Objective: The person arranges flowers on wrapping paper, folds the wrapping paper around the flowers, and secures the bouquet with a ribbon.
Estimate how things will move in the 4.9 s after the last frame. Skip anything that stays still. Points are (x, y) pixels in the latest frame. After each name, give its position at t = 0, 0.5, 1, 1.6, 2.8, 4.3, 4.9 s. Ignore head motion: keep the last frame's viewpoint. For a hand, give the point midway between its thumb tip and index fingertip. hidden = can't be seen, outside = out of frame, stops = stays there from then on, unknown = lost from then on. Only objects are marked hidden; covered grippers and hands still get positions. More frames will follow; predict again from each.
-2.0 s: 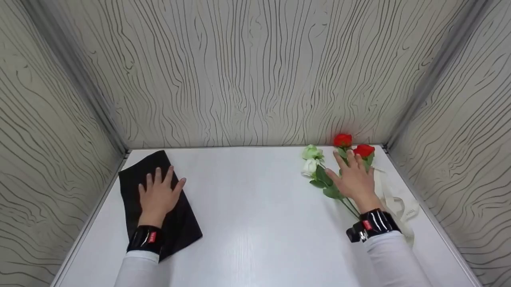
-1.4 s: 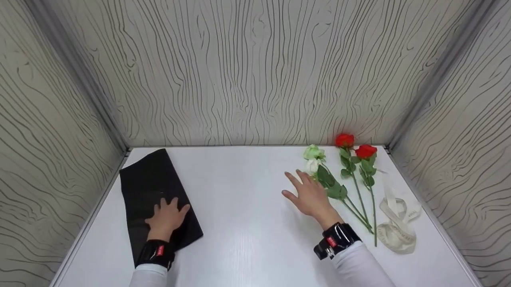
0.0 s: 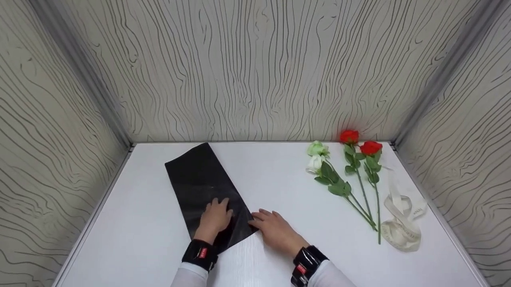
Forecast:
black wrapping paper: (208, 196) (232, 202) (246, 204) (244, 204) (245, 203) (249, 194) (251, 195)
left hand: (236, 211) (229, 218) (243, 225) (244, 225) (239, 222) (230, 237) (229, 239)
right hand: (261, 230) (288, 230) (281, 238) (265, 251) (265, 247) (307, 195) (312, 196)

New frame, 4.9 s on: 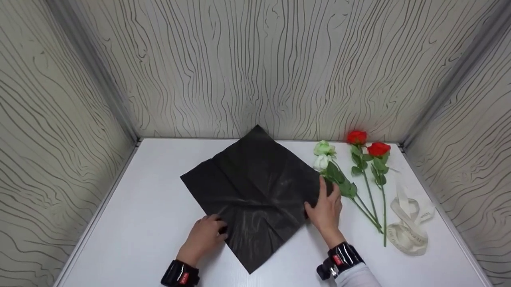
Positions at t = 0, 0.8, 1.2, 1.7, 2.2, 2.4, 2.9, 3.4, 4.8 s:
black wrapping paper: (255, 193) (256, 197) (255, 199) (256, 202) (257, 203) stops
left hand: (232, 236) (230, 220) (227, 224) (227, 227) stops
right hand: (318, 196) (300, 221) (300, 222) unknown

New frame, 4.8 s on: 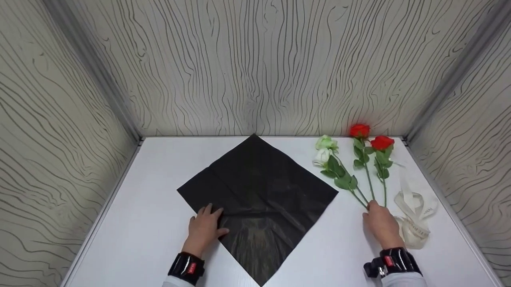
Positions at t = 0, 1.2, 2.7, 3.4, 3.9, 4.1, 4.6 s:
white rose: (341, 177) (325, 152) (253, 170) stops
right hand: (373, 220) (332, 194) (265, 203) (351, 191) (390, 216) stops

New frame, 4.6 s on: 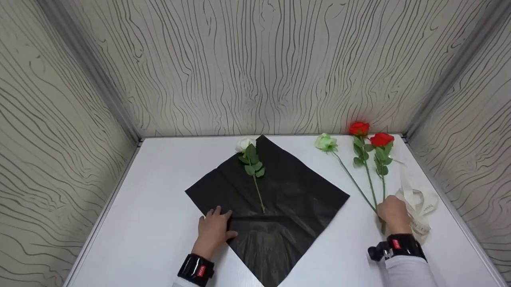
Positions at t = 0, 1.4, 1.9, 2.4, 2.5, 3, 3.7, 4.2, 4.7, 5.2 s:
red rose: (382, 174) (299, 140) (272, 154) (268, 161) stops
left hand: (240, 229) (240, 229) (241, 228) (241, 228) (240, 228) (238, 224) (233, 215) stops
right hand: (390, 215) (310, 182) (285, 191) (280, 194) (278, 195) (276, 195) (276, 196) (297, 190) (368, 195) (372, 208)

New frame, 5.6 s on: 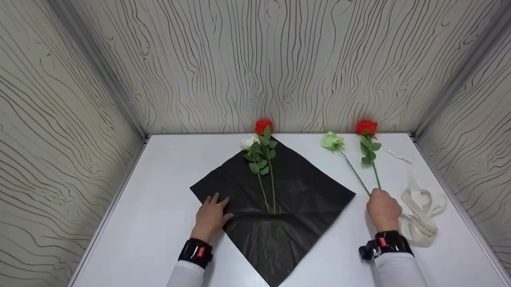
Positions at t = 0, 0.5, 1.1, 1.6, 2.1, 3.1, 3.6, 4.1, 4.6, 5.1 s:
pale green rose: (351, 167) (358, 145) (312, 148) (283, 161) (280, 162) stops
right hand: (379, 208) (370, 191) (319, 188) (289, 196) (286, 197) (284, 195) (312, 187) (375, 198) (387, 214) (383, 212)

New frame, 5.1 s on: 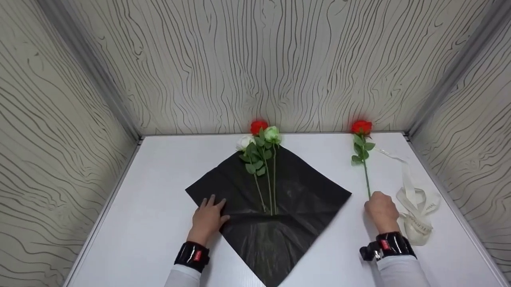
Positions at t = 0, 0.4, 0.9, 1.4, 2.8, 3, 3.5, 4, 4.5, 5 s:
red rose: (364, 162) (356, 156) (339, 141) (290, 141) (256, 156) stops
left hand: (234, 214) (233, 214) (233, 214) (233, 214) (233, 214) (233, 214) (232, 213) (233, 217) (239, 233) (238, 232)
right hand: (379, 211) (366, 208) (339, 192) (301, 196) (274, 200) (286, 198) (314, 214) (317, 234) stops

